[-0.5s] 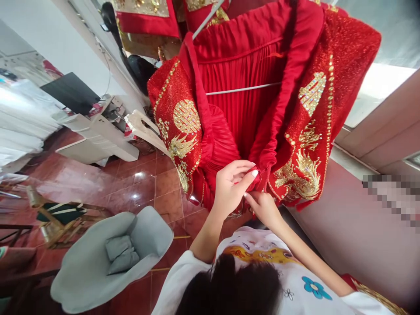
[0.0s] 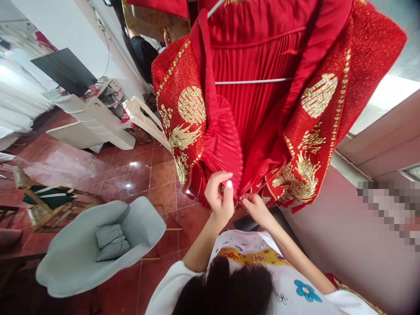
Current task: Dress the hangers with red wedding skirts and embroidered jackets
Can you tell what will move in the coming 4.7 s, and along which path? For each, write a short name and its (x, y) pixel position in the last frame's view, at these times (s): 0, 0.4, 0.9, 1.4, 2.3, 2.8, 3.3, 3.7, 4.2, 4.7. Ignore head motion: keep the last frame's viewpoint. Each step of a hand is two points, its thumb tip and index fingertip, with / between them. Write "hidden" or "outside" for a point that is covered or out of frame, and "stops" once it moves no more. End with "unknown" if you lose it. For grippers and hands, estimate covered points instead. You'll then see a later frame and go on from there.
red pleated skirt with gold embroidery: (256, 114) (258, 115) (258, 118) (257, 116) (251, 139) (259, 129) (265, 123) (263, 139) (263, 142) (267, 148)
left hand: (229, 185)/(232, 180) (240, 199)/(242, 194) (244, 194)/(247, 196) unknown
right hand: (239, 198)/(244, 207) (240, 195)/(243, 203) (246, 172)/(248, 179) (245, 162)/(247, 174) (305, 97)/(304, 85) outside outside outside (189, 31)/(204, 49) (221, 78)/(211, 40)

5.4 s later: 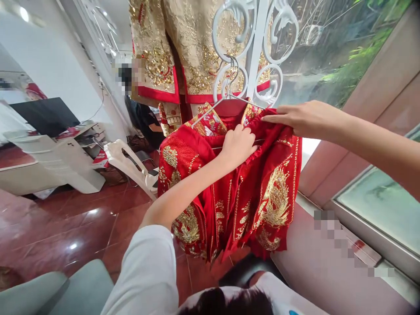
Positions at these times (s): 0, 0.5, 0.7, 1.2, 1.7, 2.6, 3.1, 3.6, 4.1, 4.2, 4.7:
red pleated skirt with gold embroidery: (231, 188) (229, 187) (228, 189) (230, 191) (231, 189) (230, 181) (231, 180) (231, 180) (232, 181) (232, 180) (234, 177)
left hand: (255, 142)/(251, 141) (248, 147)/(251, 148) (247, 147)/(252, 151) (234, 158)/(239, 153) (222, 175)/(219, 174) (231, 189)/(235, 188) (230, 190)/(232, 192) (232, 192)/(231, 194) (220, 181)/(225, 183) (211, 180)/(222, 189) (230, 187)/(234, 186)

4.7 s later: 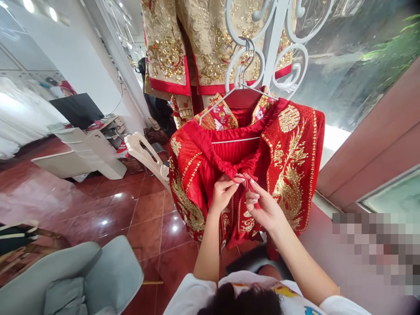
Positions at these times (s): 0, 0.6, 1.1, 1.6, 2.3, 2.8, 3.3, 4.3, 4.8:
red pleated skirt with gold embroidery: (244, 173) (242, 176) (241, 177) (243, 180) (244, 178) (243, 180) (242, 181) (238, 176) (236, 178)
left hand: (239, 183)/(244, 182) (231, 183)/(236, 180) (210, 185)/(209, 187) (199, 183)/(196, 185) (179, 156)/(177, 150) (229, 153)/(229, 148) (231, 155)/(229, 146) (213, 102)/(208, 116) (216, 115)/(212, 124)
right hand: (249, 181)/(250, 178) (244, 187)/(242, 181) (259, 190)/(256, 185) (286, 179)/(278, 175) (296, 155)/(290, 145) (246, 149)/(248, 152) (254, 140)/(256, 132) (276, 161)/(265, 150) (311, 135)/(318, 131)

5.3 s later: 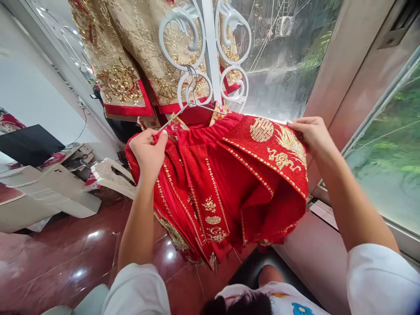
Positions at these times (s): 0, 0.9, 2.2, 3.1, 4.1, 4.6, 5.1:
red pleated skirt with gold embroidery: (213, 186) (208, 197) (207, 191) (207, 194) stops
left hand: (164, 133)/(163, 142) (181, 150)/(178, 155) (176, 128)/(176, 136) (198, 151)/(196, 153) (186, 146)/(180, 145) (188, 147)/(183, 148) (185, 149)/(181, 144)
right hand: (282, 128)/(285, 133) (193, 153)/(200, 162) (219, 158)/(219, 151) (200, 144)/(200, 147) (215, 142)/(221, 140) (217, 149)/(228, 150) unknown

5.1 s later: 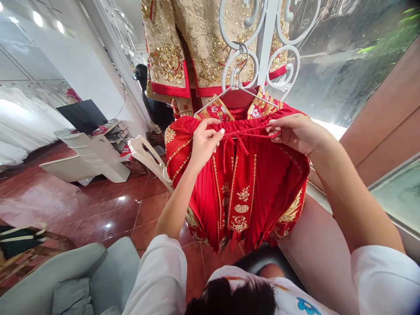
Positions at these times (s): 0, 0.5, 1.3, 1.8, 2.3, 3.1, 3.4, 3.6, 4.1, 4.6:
red pleated skirt with gold embroidery: (239, 179) (238, 176) (235, 165) (236, 173) stops
left hand: (224, 130)/(221, 124) (226, 114)/(226, 110) (204, 134)/(208, 133) (239, 134)/(239, 137) (238, 136)/(236, 141) (226, 138)/(227, 138) (227, 133)/(226, 137) (227, 131)/(227, 134) (228, 135)/(226, 142) (226, 130)/(223, 137)

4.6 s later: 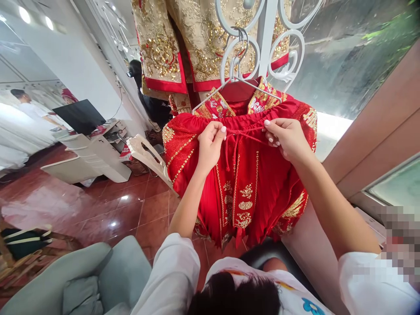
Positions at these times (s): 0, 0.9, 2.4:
left hand: (227, 126)/(224, 134) (222, 138)/(218, 141) (212, 196)/(218, 199)
right hand: (261, 120)/(268, 133) (274, 128)/(276, 122) unknown

